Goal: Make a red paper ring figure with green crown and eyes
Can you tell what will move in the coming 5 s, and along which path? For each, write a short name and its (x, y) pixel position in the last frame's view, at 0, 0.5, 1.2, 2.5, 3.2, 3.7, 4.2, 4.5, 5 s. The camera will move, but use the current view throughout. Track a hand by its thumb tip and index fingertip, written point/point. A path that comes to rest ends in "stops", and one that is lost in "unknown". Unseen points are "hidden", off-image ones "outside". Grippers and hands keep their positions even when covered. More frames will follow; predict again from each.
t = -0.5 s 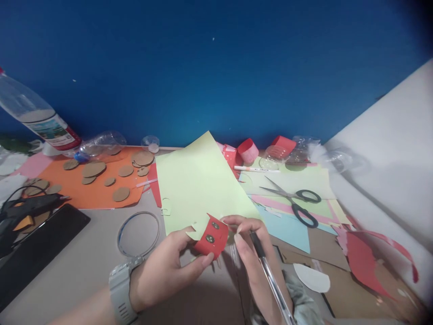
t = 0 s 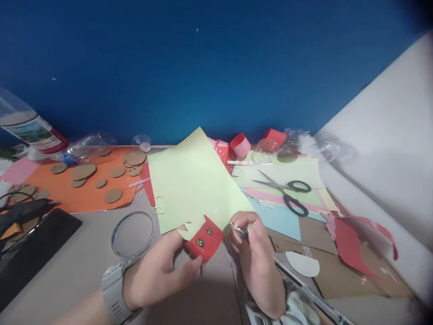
red paper ring figure with green crown: (204, 240) (208, 256) (202, 246) (198, 248) (207, 259) (207, 253) (200, 251) (197, 255) (201, 267)
black pen with clear barrel: (288, 274) (294, 281) (294, 282) (292, 283) (285, 255) (305, 277) (290, 266) (290, 273) (294, 288)
left hand: (200, 254)/(199, 256) (205, 269)/(206, 262) (204, 258)/(199, 217) (213, 273)/(195, 205) (221, 308)/(199, 208) (211, 267)/(197, 203) (209, 269)/(189, 199) (213, 275)/(197, 207) (220, 295)/(208, 215)
right hand: (249, 221)/(238, 230) (249, 229)/(230, 235) (245, 225)/(231, 230) (238, 233)/(225, 240) (231, 226)/(233, 245) (241, 232)/(240, 251) (235, 232)/(228, 253) (240, 242)/(227, 260) (224, 256)/(231, 275)

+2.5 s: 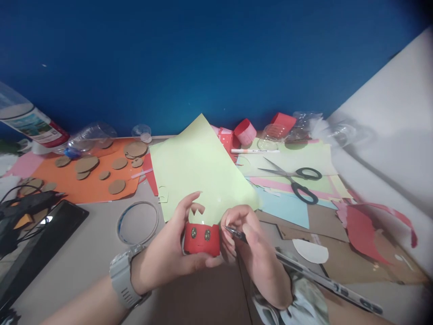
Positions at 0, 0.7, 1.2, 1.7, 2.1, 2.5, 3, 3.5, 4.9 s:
red paper ring figure with green crown: (202, 236) (211, 246) (211, 241) (204, 239) (202, 243) (206, 254) (210, 262) stops
black pen with clear barrel: (301, 269) (294, 242) (316, 263) (300, 252) (300, 260) (304, 274) (300, 262) (307, 269) (295, 262)
left hand: (218, 259)/(199, 194) (227, 292)/(202, 197) (216, 254)/(200, 192) (214, 256)/(192, 188) (218, 261)/(200, 196) (225, 280)/(212, 204) (224, 287)/(220, 207) (224, 289)/(223, 210) (228, 294)/(229, 221)
right hand: (243, 220)/(230, 227) (236, 214)/(238, 232) (246, 219)/(245, 238) (240, 219)/(233, 241) (245, 229)/(232, 247) (229, 243)/(236, 262) (224, 237)/(232, 262) (223, 244)/(233, 266) (222, 243)/(236, 269)

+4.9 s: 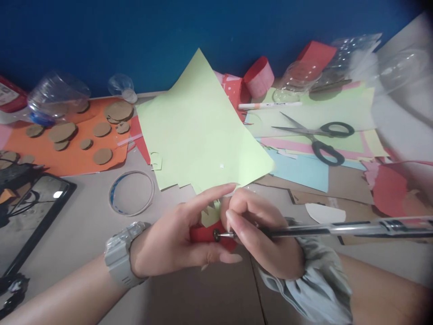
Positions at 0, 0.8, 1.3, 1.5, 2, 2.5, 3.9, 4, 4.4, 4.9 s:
red paper ring figure with green crown: (212, 232) (216, 215) (216, 211) (216, 209) (221, 217) stops
black pen with clear barrel: (328, 230) (362, 226) (352, 220) (367, 239) (352, 222) (360, 223) (364, 220) (361, 218) (365, 221) (364, 221)
left hand: (234, 261)/(235, 186) (220, 237)/(212, 168) (223, 227)/(196, 161) (211, 213)/(198, 153) (217, 228)/(217, 164) (215, 230)/(220, 169) (214, 229)/(225, 172) stops
right hand: (227, 210)/(243, 237) (253, 196)/(253, 223) (254, 191)/(254, 218) (254, 204)/(254, 229) (245, 190)/(250, 216) (245, 195)/(251, 221) (242, 196)/(250, 221) (241, 194)/(249, 219) (242, 195)/(250, 220) (243, 196)/(252, 221)

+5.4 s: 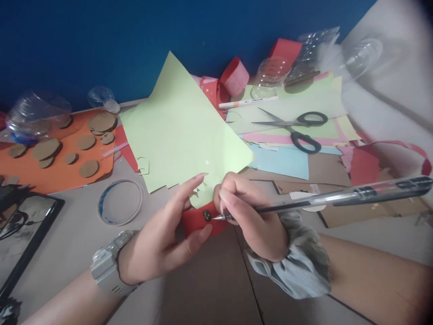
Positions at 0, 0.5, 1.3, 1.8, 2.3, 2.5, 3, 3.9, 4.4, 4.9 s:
black pen with clear barrel: (321, 200) (323, 201) (317, 206) (313, 203) (313, 204) (312, 203) (313, 205) (316, 203) (315, 204) (313, 199)

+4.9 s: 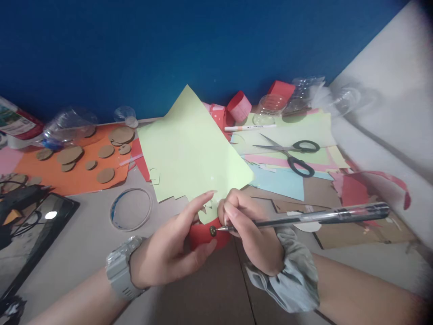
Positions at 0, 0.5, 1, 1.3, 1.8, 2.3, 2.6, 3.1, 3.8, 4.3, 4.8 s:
black pen with clear barrel: (304, 218) (302, 218) (303, 219) (302, 221) (297, 217) (298, 216) (297, 215) (300, 221) (296, 215) stops

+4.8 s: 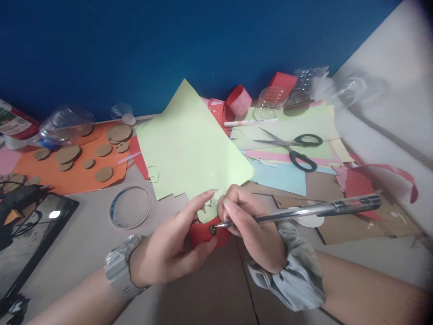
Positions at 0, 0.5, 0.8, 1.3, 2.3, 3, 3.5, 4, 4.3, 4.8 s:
black pen with clear barrel: (298, 212) (300, 214) (300, 215) (310, 222) (315, 225) (315, 222) (316, 223) (316, 223) (317, 225) (318, 229)
left hand: (208, 241)/(213, 192) (207, 240)/(213, 189) (208, 243)/(201, 179) (206, 238)/(197, 175) (206, 238)/(202, 178) (206, 240)/(208, 182) stops

